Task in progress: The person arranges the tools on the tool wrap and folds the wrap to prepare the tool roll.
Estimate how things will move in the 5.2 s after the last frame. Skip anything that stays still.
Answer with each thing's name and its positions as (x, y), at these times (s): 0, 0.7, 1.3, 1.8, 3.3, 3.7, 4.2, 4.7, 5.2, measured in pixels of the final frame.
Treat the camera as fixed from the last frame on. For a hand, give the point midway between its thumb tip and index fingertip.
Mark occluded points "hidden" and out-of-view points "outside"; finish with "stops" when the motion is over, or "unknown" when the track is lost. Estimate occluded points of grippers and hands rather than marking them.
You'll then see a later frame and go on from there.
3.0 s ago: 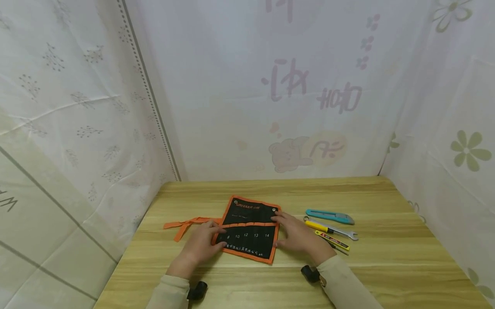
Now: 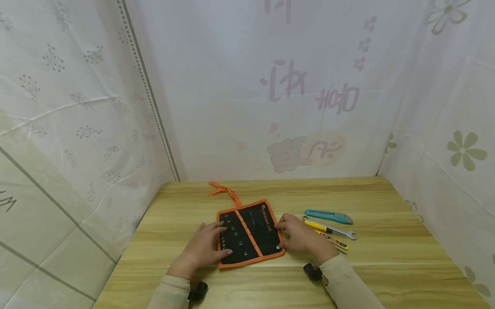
blue utility knife: (329, 216) (329, 216) (329, 216) (329, 216) (328, 216) (328, 215) (324, 211) (308, 211) (295, 218)
left hand: (223, 241) (226, 242) (241, 251) (247, 257) stops
right hand: (270, 238) (269, 243) (272, 234) (282, 223) (335, 217) (334, 219) (329, 217) (311, 215) (299, 222)

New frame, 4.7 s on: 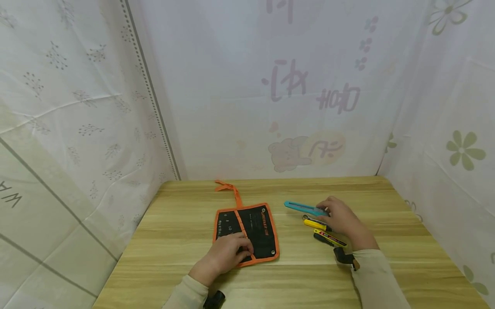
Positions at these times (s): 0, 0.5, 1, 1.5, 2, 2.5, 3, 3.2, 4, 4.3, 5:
blue utility knife: (308, 209) (295, 217) (285, 227) (280, 238) (276, 244) (274, 247) (271, 248) (271, 249) (267, 250) stops
right hand: (311, 214) (299, 220) (289, 229) (285, 238) (280, 243) (275, 248) (270, 252) (269, 252) (264, 253) (271, 252) (266, 252)

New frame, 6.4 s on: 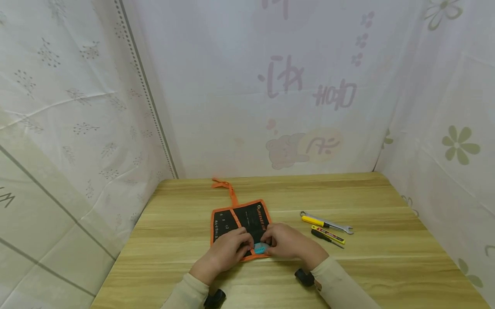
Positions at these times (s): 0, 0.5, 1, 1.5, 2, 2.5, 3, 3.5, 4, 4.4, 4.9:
silver wrench: (329, 224) (329, 224) (329, 224) (329, 224) (329, 224) (314, 219) (313, 217) (313, 216) (312, 213) (306, 212) (288, 215)
black screwdriver: (324, 238) (324, 238) (324, 238) (324, 238) (324, 238) (324, 238) (321, 243) (322, 250) (323, 257) (325, 263) (321, 263)
left hand: (247, 250) (247, 250) (247, 250) (247, 250) (247, 250) (240, 243) stops
right hand: (257, 249) (274, 230) (291, 218) (308, 215) (315, 220) (317, 222) (317, 224) (317, 221) (314, 219) (308, 218) (293, 221)

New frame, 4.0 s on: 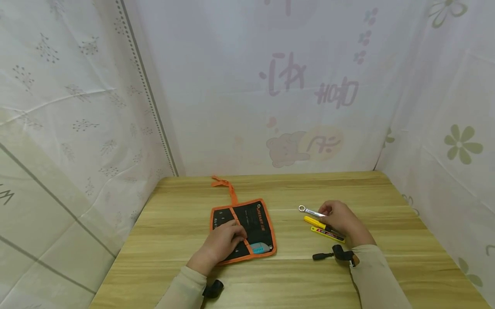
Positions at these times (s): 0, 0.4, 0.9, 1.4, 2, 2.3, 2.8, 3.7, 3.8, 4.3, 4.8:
silver wrench: (316, 213) (310, 213) (293, 216) (285, 223) (279, 230) (277, 232) (274, 235) (270, 238) stops
right hand: (314, 218) (308, 217) (293, 220) (285, 226) (278, 233) (276, 235) (274, 238) (267, 241) (266, 241) (270, 242) (276, 240)

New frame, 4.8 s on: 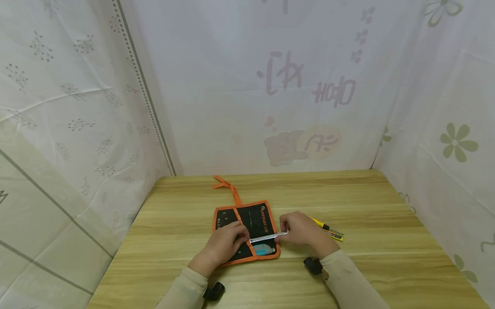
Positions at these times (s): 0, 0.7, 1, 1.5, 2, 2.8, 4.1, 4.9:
right hand: (275, 239) (285, 235) (283, 235) (276, 238) (271, 239) (263, 242) (262, 243) (278, 228)

